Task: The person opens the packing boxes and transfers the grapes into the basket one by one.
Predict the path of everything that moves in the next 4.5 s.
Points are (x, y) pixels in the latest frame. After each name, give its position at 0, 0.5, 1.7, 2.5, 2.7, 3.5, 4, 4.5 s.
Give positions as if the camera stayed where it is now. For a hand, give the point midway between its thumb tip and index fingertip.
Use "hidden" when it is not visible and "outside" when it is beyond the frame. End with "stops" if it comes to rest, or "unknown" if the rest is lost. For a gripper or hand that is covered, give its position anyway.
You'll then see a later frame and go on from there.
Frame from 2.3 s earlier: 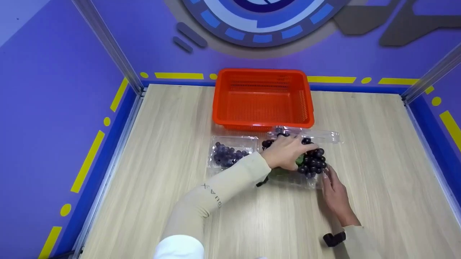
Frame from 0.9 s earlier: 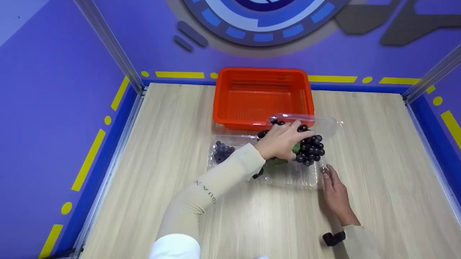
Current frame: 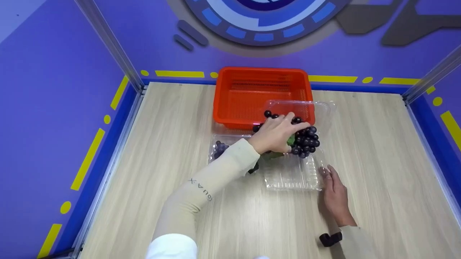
large bunch of dark grapes with green leaves: (293, 137) (293, 134) (287, 123) (276, 114) (272, 112) (258, 103) (249, 95) (244, 89)
left hand: (303, 140) (302, 136) (298, 120) (285, 109) (281, 107) (265, 96) (257, 87) (252, 80)

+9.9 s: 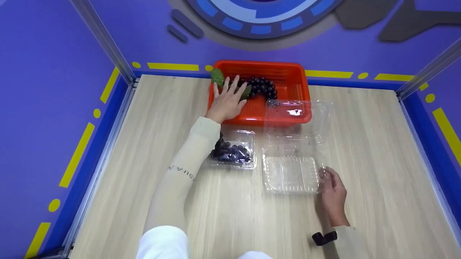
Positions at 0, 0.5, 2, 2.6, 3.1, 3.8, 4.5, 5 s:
left hand: (249, 95) (242, 105) (245, 123) (249, 133) (249, 149) (245, 155) (245, 154) unknown
right hand: (328, 172) (327, 171) (324, 168) (325, 168) (327, 170) (331, 171) (333, 172) (337, 169)

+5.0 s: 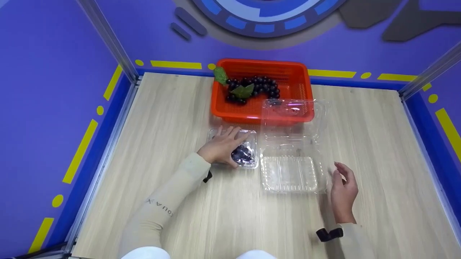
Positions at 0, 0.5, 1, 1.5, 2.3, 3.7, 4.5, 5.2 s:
right hand: (339, 168) (338, 166) (330, 163) (320, 162) (306, 161) (277, 159) (270, 161) (260, 163)

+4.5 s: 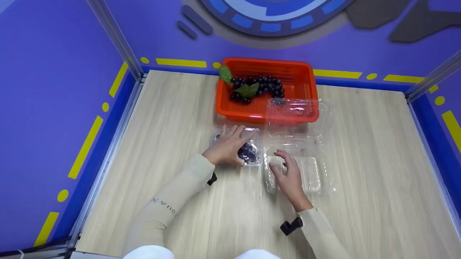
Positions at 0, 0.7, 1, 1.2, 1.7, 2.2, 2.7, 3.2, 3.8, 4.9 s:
right hand: (274, 161) (264, 162) (261, 162) (259, 161) (258, 158) (257, 156) (259, 156) (264, 158) stops

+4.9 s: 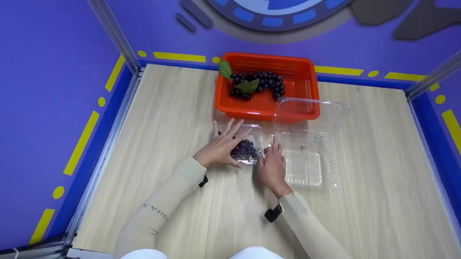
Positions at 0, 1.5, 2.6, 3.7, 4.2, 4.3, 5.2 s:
right hand: (264, 158) (262, 157) (262, 158) (263, 156) (267, 148) (265, 150) (262, 157)

